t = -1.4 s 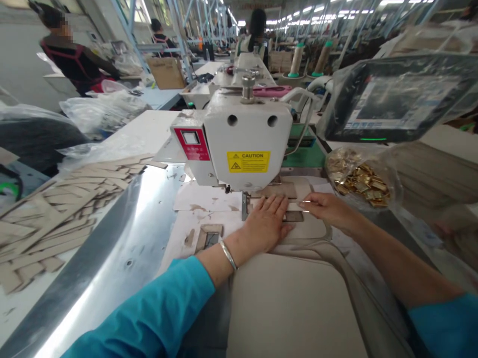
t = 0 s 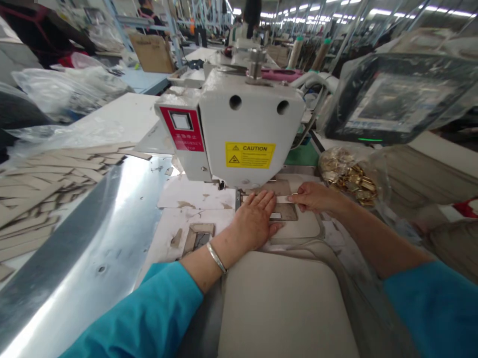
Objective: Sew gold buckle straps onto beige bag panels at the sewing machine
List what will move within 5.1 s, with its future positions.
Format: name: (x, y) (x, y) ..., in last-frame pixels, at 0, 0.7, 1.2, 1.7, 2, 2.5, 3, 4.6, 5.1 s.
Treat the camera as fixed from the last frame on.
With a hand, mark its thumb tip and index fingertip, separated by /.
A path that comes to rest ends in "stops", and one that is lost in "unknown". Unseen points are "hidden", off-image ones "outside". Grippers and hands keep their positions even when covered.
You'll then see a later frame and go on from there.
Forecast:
beige bag panel: (293, 221) (293, 221) (293, 221) (293, 221) (293, 221) (293, 221) (293, 221) (231, 216) (256, 213)
beige fabric strap: (282, 199) (282, 199) (284, 198) (284, 199) (283, 199) (267, 199) (272, 200) (225, 194) (250, 194)
gold buckle: (294, 197) (295, 198) (298, 200) (300, 201) (298, 198) (294, 201) (295, 198) hidden (273, 195)

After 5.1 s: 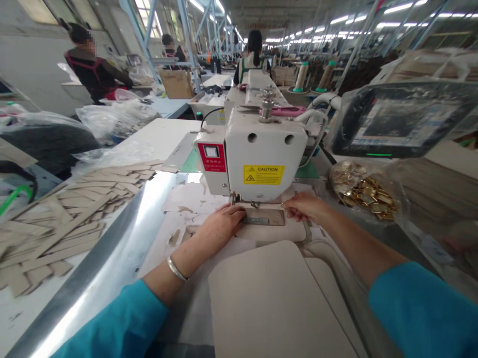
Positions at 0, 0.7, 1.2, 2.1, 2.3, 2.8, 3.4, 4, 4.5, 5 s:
beige bag panel: (269, 225) (293, 218) (293, 218) (327, 215) (338, 218) hidden hidden hidden hidden hidden
beige bag panel: (270, 303) (309, 303) (313, 320) (323, 334) (325, 338) (338, 352) (368, 247) (303, 228) (295, 226) (292, 225)
beige fabric strap: (263, 206) (281, 207) (283, 208) (320, 213) (334, 215) hidden hidden hidden hidden hidden
gold buckle: (285, 207) (306, 206) (310, 208) (352, 208) (370, 214) hidden hidden hidden hidden hidden
left hand: (243, 223)/(247, 218) (289, 257)/(280, 244) (307, 289)/(304, 272) (312, 290)/(311, 294) (311, 289)/(310, 296) (314, 292)/(317, 295) (293, 268)/(303, 260) (261, 271)/(275, 257) (260, 268)/(277, 250) (260, 266)/(276, 250)
right hand: (283, 206)/(286, 210) (305, 208)/(308, 209) (309, 209)/(313, 211) (347, 210)/(361, 210) (361, 215)/(376, 214) unknown

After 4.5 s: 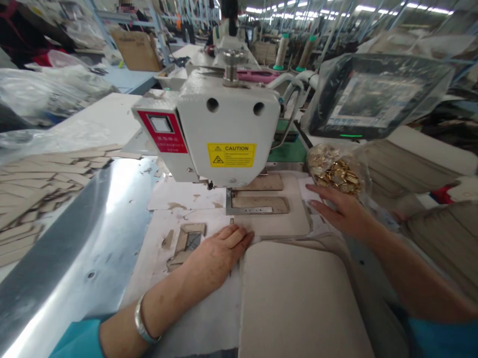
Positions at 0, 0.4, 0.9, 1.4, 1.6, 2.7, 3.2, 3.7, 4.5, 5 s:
beige fabric strap: hidden hidden hidden hidden hidden hidden (22, 202) (141, 194) (264, 198) (274, 197)
gold buckle: hidden hidden hidden hidden hidden hidden hidden (314, 196) (284, 204) (283, 193)
left hand: (237, 255)/(254, 236) (237, 253)/(254, 236) (238, 246)/(256, 235) (239, 250)/(257, 235) (239, 248)/(257, 235) (230, 255)/(244, 239) (49, 201)/(38, 193) (144, 207)/(149, 197) (270, 211)/(274, 206) (278, 210)/(270, 188)
right hand: (311, 206)/(301, 191) (312, 244)/(298, 224) (316, 245)/(298, 228) (316, 246)/(300, 234) (310, 216)/(299, 205) unknown

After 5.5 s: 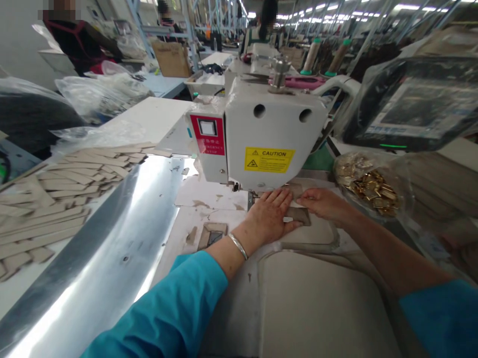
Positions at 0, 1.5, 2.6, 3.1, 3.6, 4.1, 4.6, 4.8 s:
beige bag panel: (306, 229) (306, 229) (306, 229) (306, 229) (306, 229) (276, 219) (249, 217) (250, 211)
beige fabric strap: (295, 203) (301, 204) (301, 204) (283, 203) (286, 204) (264, 201) (239, 199) (241, 195)
gold buckle: (302, 199) (314, 207) (310, 202) (308, 202) (312, 205) (287, 203) (262, 200) (266, 197)
right hand: (295, 201)/(301, 204) (304, 202)/(312, 200) (303, 207)/(312, 206) (304, 204)/(309, 206) (308, 206)/(312, 208) (286, 203)/(290, 208) (261, 201)/(263, 204) (264, 199)/(265, 200)

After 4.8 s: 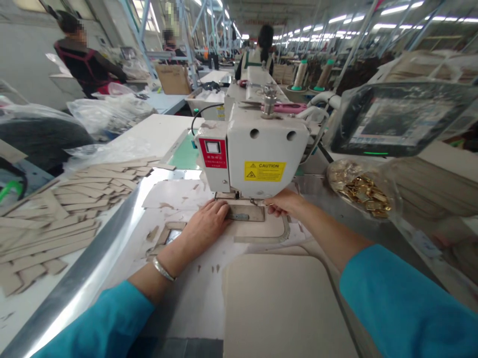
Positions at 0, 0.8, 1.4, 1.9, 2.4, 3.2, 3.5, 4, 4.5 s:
beige bag panel: (251, 217) (291, 218) (291, 218) (361, 220) hidden hidden hidden hidden hidden
beige bag panel: (281, 308) (281, 308) (325, 318) (333, 347) (338, 339) (382, 287) (339, 230) (296, 222) (292, 222)
beige fabric strap: (242, 202) (279, 205) (281, 208) (350, 217) hidden hidden hidden hidden hidden
gold buckle: (265, 203) (305, 207) (308, 211) (394, 221) hidden hidden hidden hidden hidden
left hand: (230, 218)/(231, 211) (275, 240)/(278, 234) (314, 282)/(313, 272) (316, 291)/(320, 298) (313, 283)/(312, 290) (332, 314)/(331, 269) (323, 299)/(323, 284) (303, 292)/(282, 244) (296, 291)/(278, 242)
right hand: (264, 205)/(264, 206) (300, 205)/(304, 206) (305, 208)/(308, 210) (395, 223)/(397, 231) (429, 328)/(408, 279) (389, 240)/(384, 244) (350, 198)/(346, 198) (306, 190)/(304, 189) (309, 197)/(314, 180)

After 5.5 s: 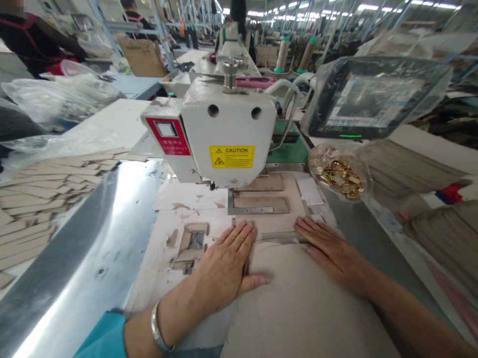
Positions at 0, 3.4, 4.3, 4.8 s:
beige fabric strap: hidden (140, 200) (277, 199) (273, 197)
gold buckle: hidden (300, 198) (283, 197) (284, 192)
left hand: (268, 282)/(256, 232) (134, 215)/(143, 205) (274, 212)/(274, 193) (277, 215)/(268, 191)
right hand: (306, 248)/(291, 227) (298, 196)/(298, 195) (279, 199)/(284, 207) (273, 193)/(282, 200)

